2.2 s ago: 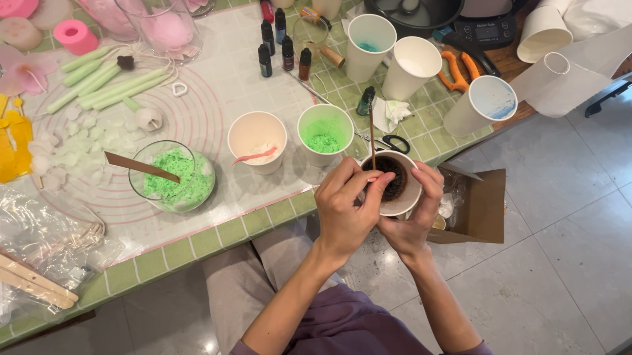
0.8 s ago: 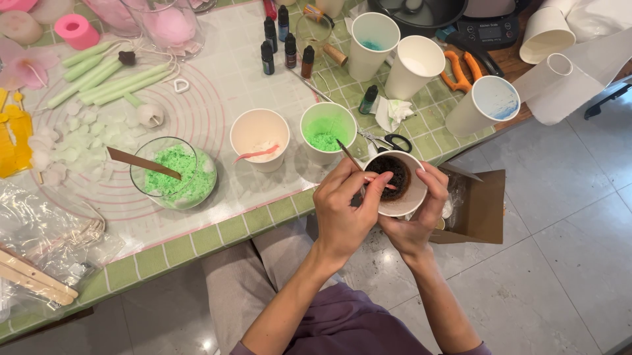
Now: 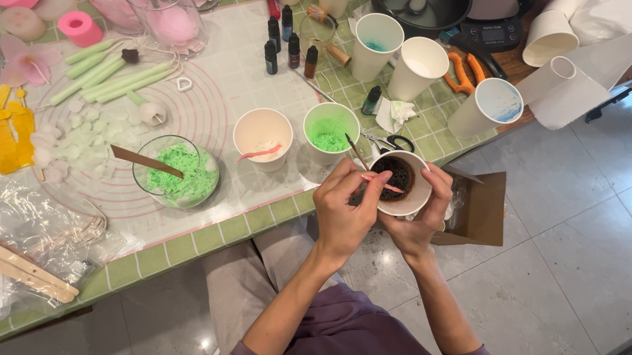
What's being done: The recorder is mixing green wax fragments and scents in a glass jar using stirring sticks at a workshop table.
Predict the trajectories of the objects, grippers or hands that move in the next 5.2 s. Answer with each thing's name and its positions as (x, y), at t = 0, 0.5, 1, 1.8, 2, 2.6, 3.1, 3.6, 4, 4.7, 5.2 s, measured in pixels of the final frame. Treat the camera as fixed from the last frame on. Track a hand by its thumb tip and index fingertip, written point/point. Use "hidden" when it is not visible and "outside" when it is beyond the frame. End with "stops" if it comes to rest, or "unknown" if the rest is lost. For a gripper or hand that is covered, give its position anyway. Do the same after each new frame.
thin pink stirring tool: (375, 180) (362, 177) (242, 191) (108, 203) (117, 190) (142, 176) (145, 171) stops
paper cup with dark brown wax and wooden stick: (399, 183) (409, 176) (411, 134) (384, 122) (385, 116) (380, 108) stops
left hand: (386, 175)/(380, 177) (356, 166)/(357, 169) (197, 183)/(216, 195) (54, 198)/(85, 202) (66, 182)/(95, 190) (111, 153)/(130, 170) (120, 145)/(135, 163) (123, 139)/(137, 160) (125, 140)/(138, 160) (128, 140)/(138, 158) (131, 140)/(132, 164)
right hand: (372, 194)/(427, 171) (377, 187)/(433, 160) (386, 139)/(444, 109) (384, 123)/(416, 96) (387, 122)/(415, 95) (389, 122)/(423, 83) (395, 120)/(427, 81) stops

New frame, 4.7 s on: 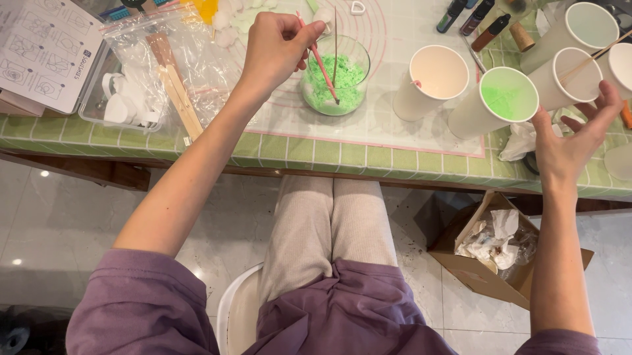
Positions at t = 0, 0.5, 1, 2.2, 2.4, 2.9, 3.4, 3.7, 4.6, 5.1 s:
left hand: (321, 24)/(313, 47) (322, 26)/(306, 49) (319, 25)/(313, 43) (323, 32)/(324, 45) (324, 40)/(324, 51) (323, 42)/(324, 52) (322, 39)/(322, 52) (321, 41)/(322, 56) (310, 29)/(314, 46) (316, 36)/(318, 52)

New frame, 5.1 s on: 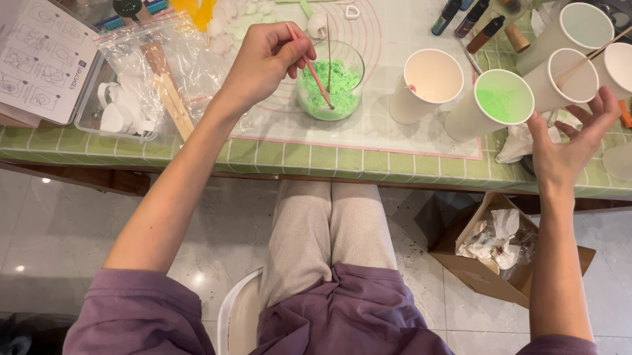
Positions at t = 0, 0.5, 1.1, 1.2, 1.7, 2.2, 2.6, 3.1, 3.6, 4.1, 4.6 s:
thin pink stirring tool: (310, 66) (310, 65) (309, 56) (313, 61) (316, 64) (315, 60) (315, 60) (323, 60) (336, 62) (334, 64) (329, 59)
left hand: (307, 41)/(310, 57) (308, 39)/(309, 56) (308, 32)/(310, 48) (312, 35)/(313, 51) (317, 37)/(316, 53) (312, 31)/(313, 46) (314, 31)/(314, 47) (326, 35)/(325, 49) (348, 41)/(334, 53) (347, 38)/(334, 55) (338, 31)/(329, 46)

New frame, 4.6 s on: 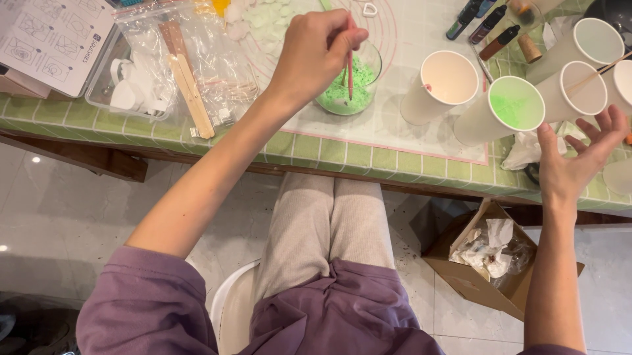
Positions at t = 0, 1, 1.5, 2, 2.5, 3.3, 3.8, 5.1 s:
thin pink stirring tool: (351, 57) (279, 103) (198, 188) (208, 169) (275, 96) (311, 55) (315, 81) (495, 19)
glass jar with green wax fragments and wooden wick: (348, 81) (348, 81) (348, 81) (348, 81) (348, 81) (347, 70) (332, 69) (474, 60)
left hand: (362, 30)/(351, 45) (236, 115)/(250, 105) (166, 207)/(180, 196) (179, 193)/(189, 178) (243, 124)/(250, 110) (273, 54)/(289, 57) (288, 73)/(297, 76) (394, 2)/(430, 5)
right hand: (543, 138)/(609, 112) (518, 106)/(514, 97) (380, 73)/(379, 74) (416, 182)/(411, 164) (312, 131)/(374, 81) (324, 97)/(385, 58) (328, 109)/(371, 55) (420, 124)/(524, 36)

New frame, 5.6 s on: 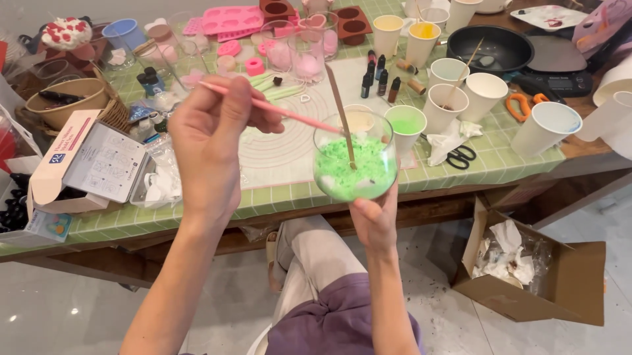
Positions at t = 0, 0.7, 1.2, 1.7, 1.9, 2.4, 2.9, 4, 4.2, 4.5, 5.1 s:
thin pink stirring tool: (274, 108) (318, 155) (325, 158) (330, 154) (331, 150) stops
glass jar with green wax fragments and wooden wick: (355, 158) (346, 176) (343, 174) stops
left hand: (235, 81)/(255, 97) (300, 126)/(307, 142) (311, 122)/(317, 145) (321, 118)/(327, 140) (327, 114)/(330, 135) stops
right hand: (358, 202)/(381, 141) (341, 220)/(383, 156) (337, 218)/(381, 155) (332, 217)/(381, 155) (331, 217)/(381, 154) (329, 217)/(382, 155) (331, 217)/(384, 155) stops

